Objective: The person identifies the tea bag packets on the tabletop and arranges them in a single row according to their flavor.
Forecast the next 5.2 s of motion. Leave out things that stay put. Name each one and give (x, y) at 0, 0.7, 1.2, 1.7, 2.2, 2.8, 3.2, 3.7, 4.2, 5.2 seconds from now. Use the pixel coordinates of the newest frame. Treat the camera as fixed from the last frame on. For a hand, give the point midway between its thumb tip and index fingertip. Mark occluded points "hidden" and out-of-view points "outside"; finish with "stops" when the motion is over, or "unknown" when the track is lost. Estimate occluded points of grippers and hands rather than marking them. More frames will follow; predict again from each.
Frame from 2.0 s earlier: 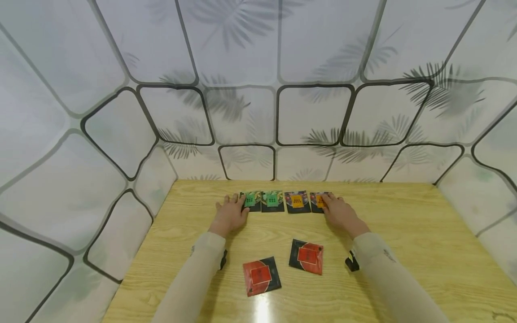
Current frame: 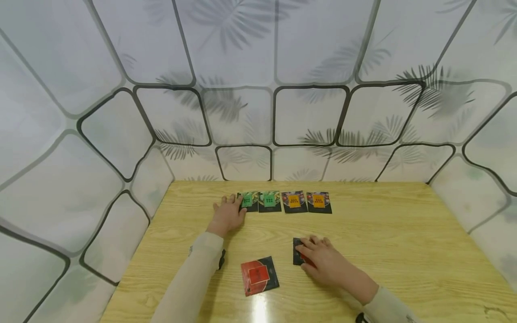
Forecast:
red and black tea bag packet: (307, 251) (318, 239) (317, 239) (322, 235) (330, 231) (339, 229) (343, 227) (346, 224) (346, 218) (345, 207)
right hand: (299, 256) (314, 251) (311, 243) (317, 240) (326, 238) (337, 234) (341, 233) (344, 229) (346, 223) (344, 211)

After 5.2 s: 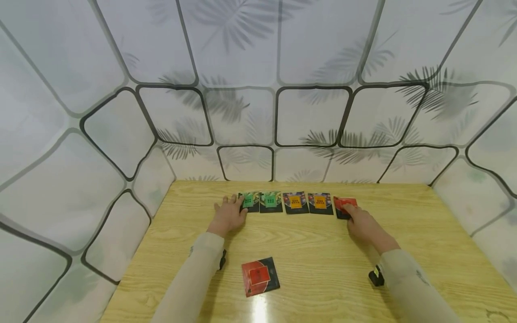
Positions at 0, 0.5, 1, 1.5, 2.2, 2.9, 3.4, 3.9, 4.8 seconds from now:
red and black tea bag packet: (260, 276) (260, 276) (260, 276) (260, 276) (261, 277) (273, 267) (291, 255) (313, 242) (340, 238)
right hand: (346, 213) (345, 211) (338, 208) (297, 228) (259, 269) (271, 264) (289, 256) (312, 244) (338, 239)

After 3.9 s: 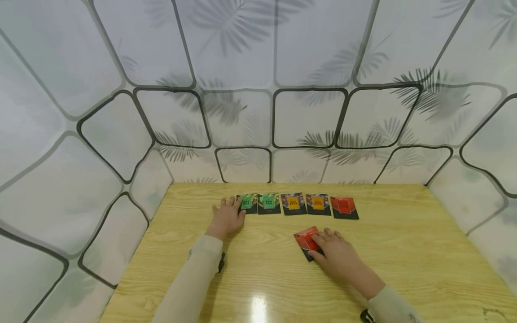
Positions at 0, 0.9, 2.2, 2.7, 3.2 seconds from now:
red and black tea bag packet: (311, 243) (338, 238) (374, 231) (375, 225) (372, 219)
right hand: (310, 244) (336, 239) (375, 231) (374, 226) (372, 219)

